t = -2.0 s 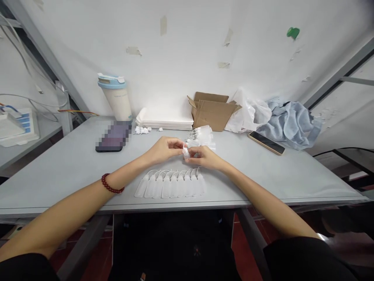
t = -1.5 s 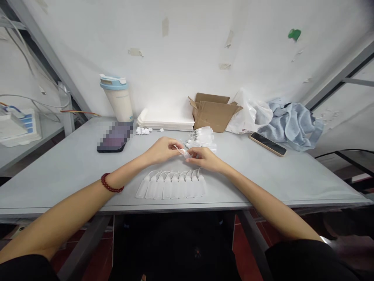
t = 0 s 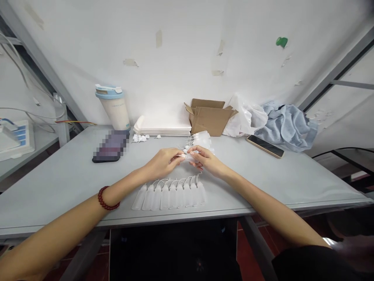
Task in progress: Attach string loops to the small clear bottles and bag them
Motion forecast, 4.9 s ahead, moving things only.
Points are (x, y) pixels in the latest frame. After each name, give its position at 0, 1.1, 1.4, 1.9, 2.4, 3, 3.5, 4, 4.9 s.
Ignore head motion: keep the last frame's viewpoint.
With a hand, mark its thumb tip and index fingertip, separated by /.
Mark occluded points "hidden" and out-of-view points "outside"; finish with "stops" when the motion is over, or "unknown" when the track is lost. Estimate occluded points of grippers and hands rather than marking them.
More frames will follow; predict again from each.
small clear bottle with string loop: (190, 158) (189, 155) (189, 155) (189, 158) (189, 155) (191, 158) (189, 153) (188, 157) (202, 138)
left hand: (185, 158)/(184, 162) (186, 158)/(184, 165) (187, 158)/(184, 165) (185, 161)/(180, 169) (185, 154)/(181, 166) (186, 158)/(179, 170) (187, 152)/(183, 164) (187, 154)/(182, 167) (159, 139)/(162, 139)
right hand: (190, 152)/(189, 154) (191, 155)/(187, 156) (191, 154)/(186, 155) (189, 153)/(191, 161) (189, 153)/(185, 154) (190, 151)/(197, 163) (191, 148)/(193, 160) (188, 156)/(183, 162) (205, 138)/(199, 138)

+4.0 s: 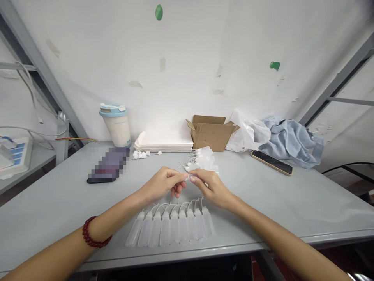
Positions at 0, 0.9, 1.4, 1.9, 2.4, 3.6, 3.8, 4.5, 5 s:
small clear bottle with string loop: (192, 177) (205, 156) (203, 161) (201, 167) (202, 169) hidden hidden hidden hidden
small clear bottle with string loop: (209, 222) (209, 222) (209, 222) (209, 222) (209, 222) (209, 207) (201, 187) (193, 183) (191, 181)
small white cap: (160, 153) (160, 153) hidden hidden hidden (181, 175) (180, 176) (184, 178) (184, 181)
left hand: (190, 175)/(184, 189) (160, 156)/(163, 156) (158, 159)/(163, 157) (158, 160)/(164, 159) (164, 162)/(163, 164) (179, 176)/(183, 174) (183, 176)/(183, 175) (187, 179)/(190, 180) (186, 183)/(190, 185)
right hand: (191, 177)/(186, 182) (209, 156)/(202, 155) (201, 164)/(202, 165) (199, 167)/(194, 166) (198, 170)/(196, 167) (207, 214)/(222, 214) (199, 192)/(211, 197) (187, 187)/(191, 190) (190, 185)/(185, 185)

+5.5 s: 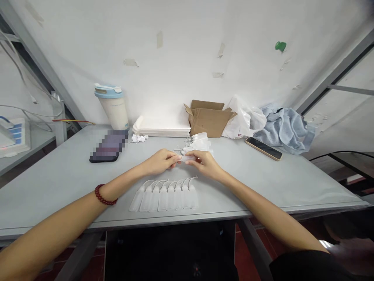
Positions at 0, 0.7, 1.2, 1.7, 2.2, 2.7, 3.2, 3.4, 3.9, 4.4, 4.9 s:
small clear bottle with string loop: (187, 158) (188, 157) (188, 158) (188, 156) (188, 156) (189, 157) (189, 156) (189, 155) (190, 157) (199, 140) (201, 142)
left hand: (182, 157)/(174, 169) (185, 158)/(185, 161) (183, 160)/(182, 164) (186, 152)/(181, 167) (186, 158)/(182, 162) (185, 160)/(179, 169) (186, 153)/(180, 169) (186, 156)/(177, 170) (185, 162)/(179, 167) (168, 144)/(169, 140) (144, 138)/(147, 137)
right hand: (186, 162)/(184, 157) (188, 156)/(184, 155) (189, 156)/(185, 156) (189, 155)/(185, 153) (190, 154)/(186, 153) (190, 154)/(187, 157) (188, 154)/(185, 155) (189, 155)/(185, 156) (190, 152)/(198, 161) (203, 141)/(197, 137) (198, 141)/(195, 134)

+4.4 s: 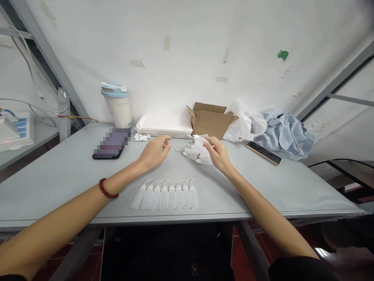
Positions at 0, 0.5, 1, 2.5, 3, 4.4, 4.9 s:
small clear bottle with string loop: (202, 141) (203, 143) (175, 143) hidden hidden hidden hidden
small clear bottle with string loop: (193, 197) (193, 197) (193, 197) (191, 162) (190, 161) (192, 158) (191, 157)
small white cap: hidden hidden hidden (178, 155) (183, 156) stops
left hand: (170, 144)/(171, 141) (147, 137)/(149, 136) (148, 139)/(149, 136) (181, 158)/(182, 157) (184, 158)/(188, 156) (188, 158)/(186, 165) (187, 155)/(182, 164)
right hand: (205, 142)/(200, 139) (199, 142)/(197, 136) (196, 157)/(200, 162) (190, 168)/(196, 173) (190, 163)/(191, 171) (194, 152)/(197, 165) (192, 155)/(192, 163)

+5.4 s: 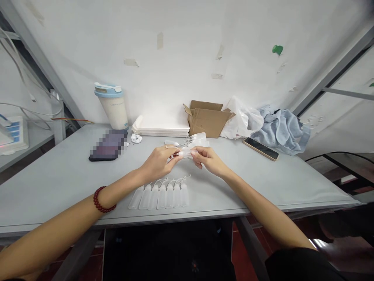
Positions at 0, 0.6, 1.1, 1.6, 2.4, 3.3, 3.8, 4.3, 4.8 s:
small clear bottle with string loop: (188, 155) (188, 154) (187, 157) (187, 156) (187, 157) (189, 156) (202, 131) (198, 137) hidden
left hand: (183, 158)/(183, 158) (186, 154)/(182, 166) (182, 159)/(180, 162) (184, 154)/(180, 166) (184, 156)/(177, 168) (185, 157)/(175, 167) (134, 144)/(136, 146) unknown
right hand: (190, 152)/(190, 159) (190, 154)/(185, 154) (191, 152)/(192, 159) (188, 156)/(185, 156) (188, 152)/(196, 163) (190, 154)/(192, 163) (206, 132)/(201, 126) (195, 147)/(195, 152) (182, 195)/(202, 201)

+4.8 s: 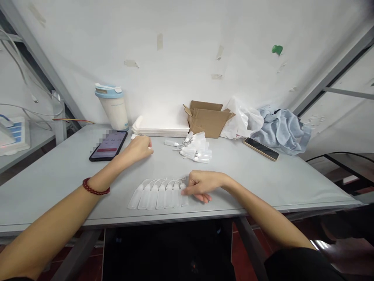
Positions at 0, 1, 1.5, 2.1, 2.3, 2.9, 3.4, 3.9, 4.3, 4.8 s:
small clear bottle with string loop: (184, 195) (183, 168) (186, 160) (184, 160) (184, 160) (185, 157) stops
small white cap: hidden (176, 162) (181, 157) stops
left hand: (150, 150)/(151, 150) (177, 165)/(177, 163) (183, 161)/(182, 157) (181, 156)/(180, 157) (180, 156)/(180, 159) (181, 158)/(182, 154) (183, 150)/(176, 163) (183, 157)/(183, 158) (185, 152)/(179, 166) (183, 157)/(176, 167)
right hand: (182, 195)/(202, 201) (185, 171)/(192, 176) (184, 165)/(189, 163) (182, 165)/(186, 163) (183, 162)/(184, 159) (182, 161)/(184, 160) (183, 161)/(186, 156) (183, 161)/(187, 158) (184, 161)/(185, 156) (186, 156)/(185, 160)

